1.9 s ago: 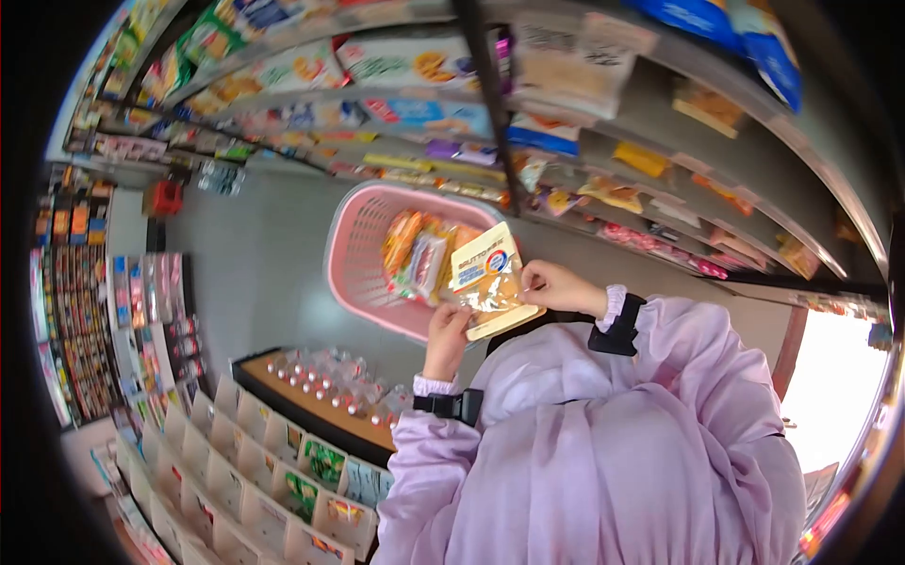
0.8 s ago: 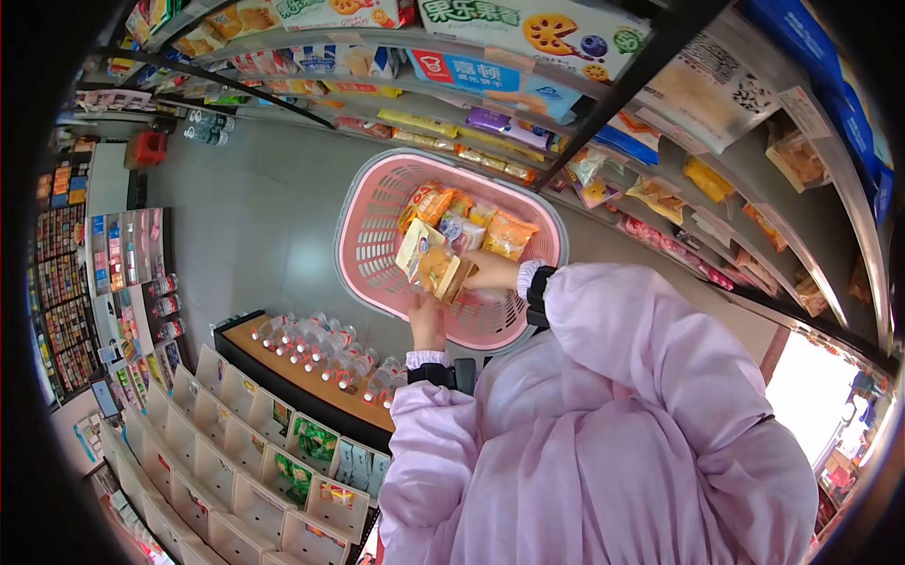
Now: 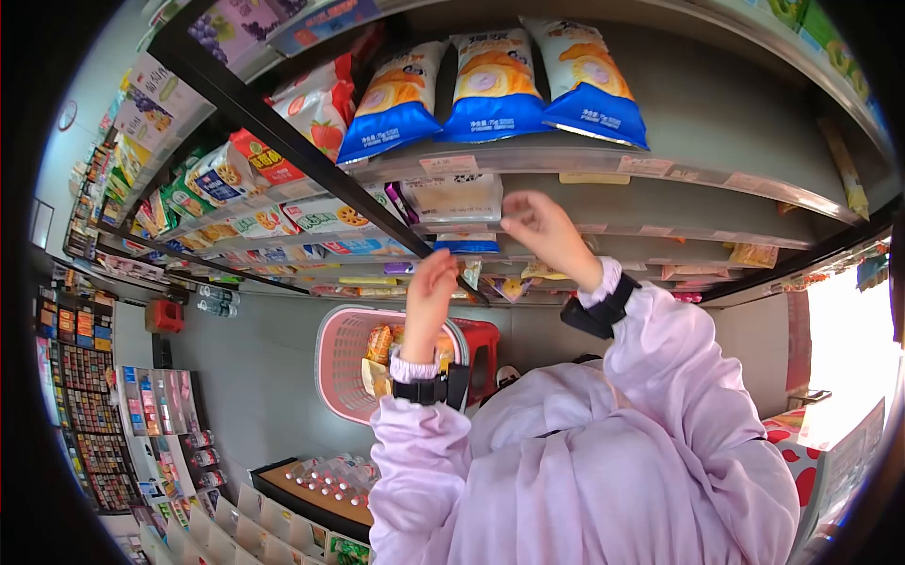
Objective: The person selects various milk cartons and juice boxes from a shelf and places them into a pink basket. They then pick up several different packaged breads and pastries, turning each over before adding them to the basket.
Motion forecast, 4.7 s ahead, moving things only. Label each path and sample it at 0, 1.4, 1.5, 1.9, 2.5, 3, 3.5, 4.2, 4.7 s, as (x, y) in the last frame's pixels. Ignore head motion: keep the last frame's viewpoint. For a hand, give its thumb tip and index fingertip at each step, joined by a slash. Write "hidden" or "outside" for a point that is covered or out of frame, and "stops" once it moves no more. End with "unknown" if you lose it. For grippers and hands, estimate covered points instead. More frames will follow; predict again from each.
white and clear cake pack with black lettering: (452, 198) (533, 249) (510, 280) (398, 360) (379, 346) stops
white and blue sandwich bread pack: (467, 243) (467, 243) (467, 243) (467, 243) (467, 243) (467, 243) (463, 243) (498, 260) (459, 360)
left hand: (449, 273)/(446, 252) (484, 310)/(480, 297) (465, 341)/(464, 331) (388, 399)/(391, 398) (367, 364)/(369, 368) (368, 362)/(368, 358) (460, 292)/(456, 276) (451, 283)/(470, 282) (437, 370)/(445, 358)
right hand: (505, 225)/(510, 205) (570, 268)/(561, 270) (548, 295)/(539, 295) (403, 350)/(403, 355) (407, 348)/(405, 344) (468, 329)/(468, 329) (490, 243)/(499, 246) (528, 264)/(519, 264) (490, 386)/(493, 383)

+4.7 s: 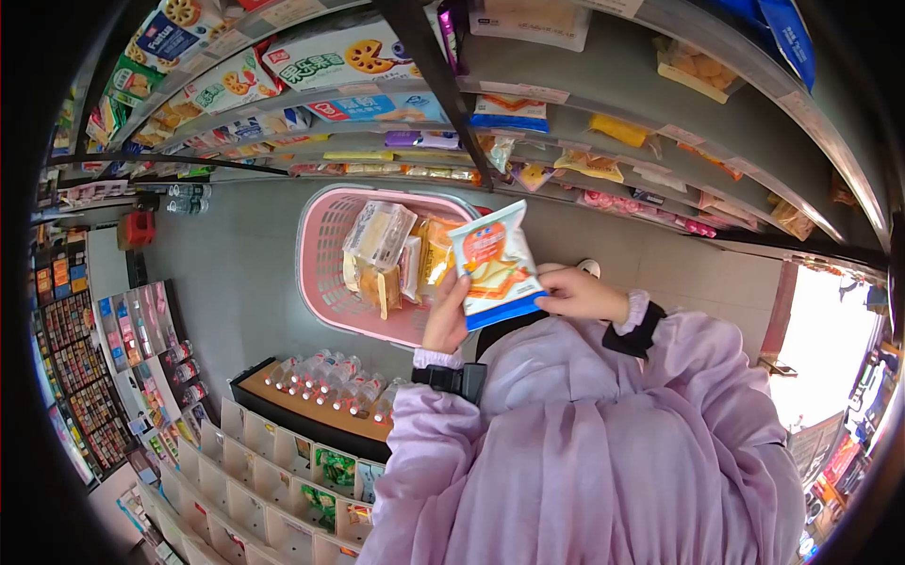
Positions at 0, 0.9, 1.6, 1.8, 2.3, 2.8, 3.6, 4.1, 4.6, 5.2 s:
white and blue sandwich bread pack: (496, 264) (435, 245) stops
small yellow cake in clear wrapper: (619, 130) (619, 130) (619, 130) (619, 130) (619, 173) (616, 228) (417, 318) (426, 312) (432, 306) hidden
left hand: (466, 276)/(474, 259) (417, 254)/(420, 241) (554, 165)/(559, 157) (580, 126)/(579, 120) (591, 109)/(589, 110) (574, 246)/(576, 251) (391, 320)/(393, 324) (415, 316)/(416, 313) (401, 308)/(409, 302) (576, 219)/(582, 210)
right hand: (539, 304)/(540, 299) (455, 286)/(451, 289) (669, 172)/(663, 168) (669, 153)/(671, 149) (658, 146)/(655, 140) (664, 231)/(658, 231) (450, 332)/(452, 338) (437, 316)/(435, 314) (444, 310)/(446, 309) (708, 226)/(703, 220)

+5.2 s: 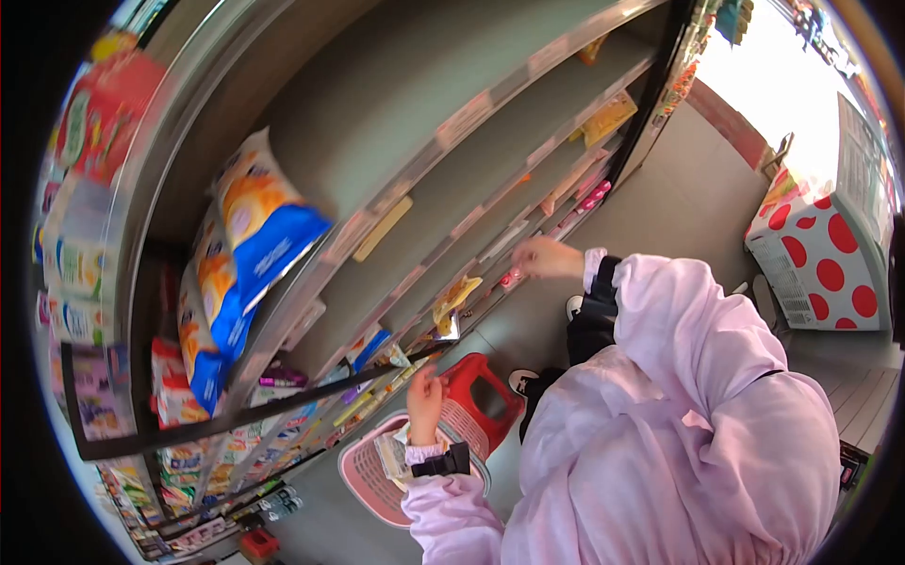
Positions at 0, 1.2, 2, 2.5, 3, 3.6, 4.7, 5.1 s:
orange bread packet: hidden (515, 224) (488, 419) (419, 474) (382, 463) stops
left hand: (436, 381)/(436, 369) (479, 250)/(483, 255) (482, 462)/(483, 458) (412, 511)/(410, 507) (388, 495)/(386, 491) (422, 420)/(417, 411) (602, 125)/(595, 118) (594, 127)/(584, 126)
right hand: (523, 268)/(518, 266) (549, 188)/(547, 189) (496, 404)/(500, 398) (417, 467)/(418, 461) (402, 471)/(404, 470) (517, 345)/(513, 345) (626, 112)/(629, 96) (645, 111)/(640, 104)

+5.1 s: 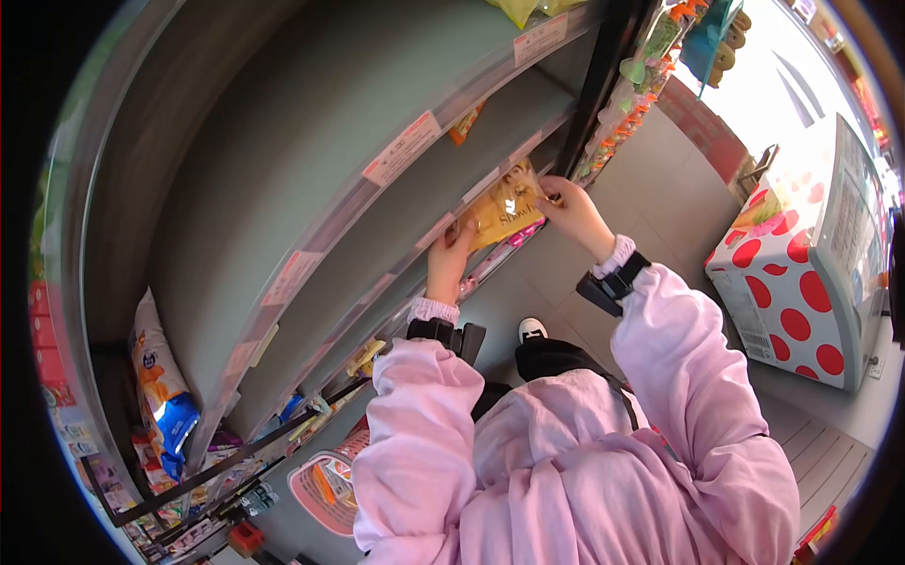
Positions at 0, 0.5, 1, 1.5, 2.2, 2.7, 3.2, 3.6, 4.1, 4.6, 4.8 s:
large yellow bread bag with brown label: (505, 206) (468, 329) (386, 456) (352, 509) (361, 502) stops
teal-edged clear pastry packet: (315, 407) (315, 407) (315, 407) (315, 407) (315, 407) (315, 407) (315, 407) (318, 406) (322, 410) (350, 445) (343, 472)
left hand: (468, 224)/(463, 215) (445, 380)/(440, 368) (398, 497)/(391, 488) (367, 534)/(365, 527) (380, 517)/(382, 518) (349, 506)/(341, 500) (337, 423)/(333, 419) (327, 421)/(322, 415) (330, 424)/(335, 417) (348, 467)/(350, 457) (346, 495)/(347, 486)
right hand: (539, 201)/(539, 184) (523, 356)/(521, 344) (407, 471)/(408, 460) (349, 514)/(340, 506) (355, 499)/(344, 491) (355, 465)/(351, 458) (336, 417)/(334, 405) (320, 406)/(325, 401) (334, 408)/(333, 407) (362, 447)/(360, 445) (345, 477)/(347, 474)

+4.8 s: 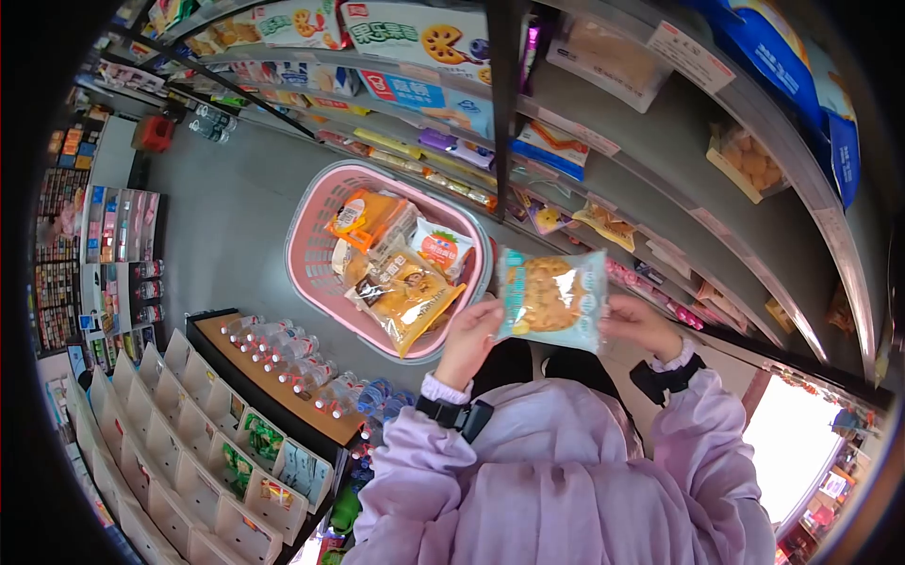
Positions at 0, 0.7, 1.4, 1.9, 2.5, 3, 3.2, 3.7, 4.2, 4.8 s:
teal-edged clear pastry packet: (553, 298) (347, 268) stops
round flat bread in yellow-edged wrapper: (605, 223) (605, 223) (605, 223) (605, 223) (606, 229) (608, 312) (595, 327) (390, 270) (356, 219) (360, 219)
left hand: (496, 311)/(506, 303) (324, 275)/(324, 272) (416, 237)/(422, 223) (585, 245)/(585, 233) (585, 222)/(573, 212) (565, 293)/(581, 307) (553, 326)/(570, 323) (353, 302)/(360, 285) (328, 241)/(337, 237) (380, 256)/(380, 244)
right hand: (598, 324)/(593, 321) (356, 289)/(358, 297) (557, 301)/(550, 298) (632, 267)/(635, 257) (626, 248)/(628, 248) (644, 338)/(646, 336) (637, 368)/(632, 359) (439, 278)/(441, 277) (410, 252)/(411, 232) (601, 310)/(597, 302)

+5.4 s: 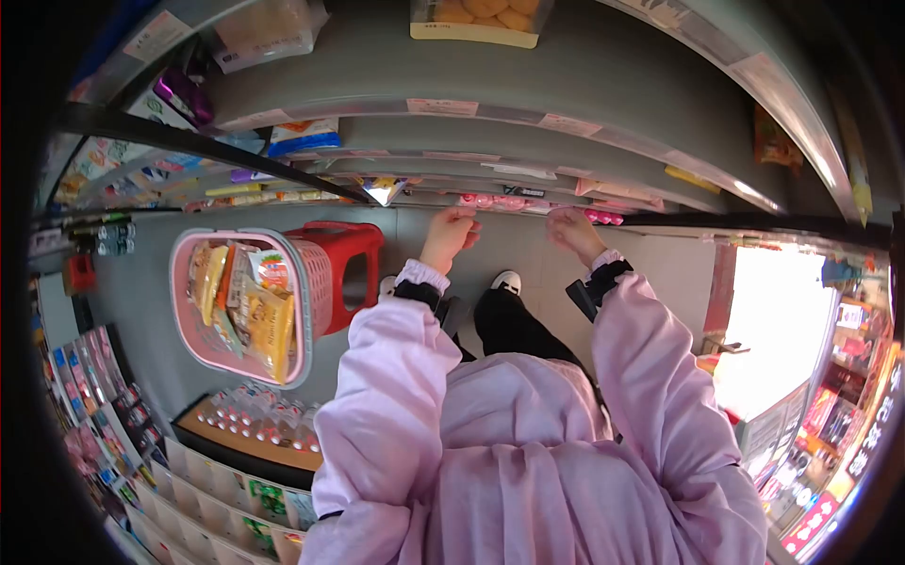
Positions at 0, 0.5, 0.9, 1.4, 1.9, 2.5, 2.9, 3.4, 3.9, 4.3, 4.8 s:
toast slice in blue-topped clear wrapper: (519, 171) (519, 171) (520, 193) (466, 273) (242, 328) (195, 339) (203, 331) (210, 331) (210, 331) hidden hidden
left hand: (469, 218)/(474, 214) (500, 225)/(502, 219) (481, 219)/(492, 220) (426, 270)/(451, 266) (230, 338)/(245, 319) (187, 350)/(195, 336) (206, 364)/(215, 355) (229, 332)/(236, 321) (487, 252)/(493, 245) (581, 227)/(582, 226) (597, 194)/(592, 187)
right hand: (553, 226)/(548, 217) (537, 174)/(533, 176) (554, 206)/(542, 200) (509, 304)/(491, 299) (255, 348)/(260, 347) (189, 324)/(198, 328) (202, 320)/(205, 322) (274, 299)/(272, 288) (550, 258)/(539, 257) (638, 253)/(632, 247) (663, 211)/(664, 202)

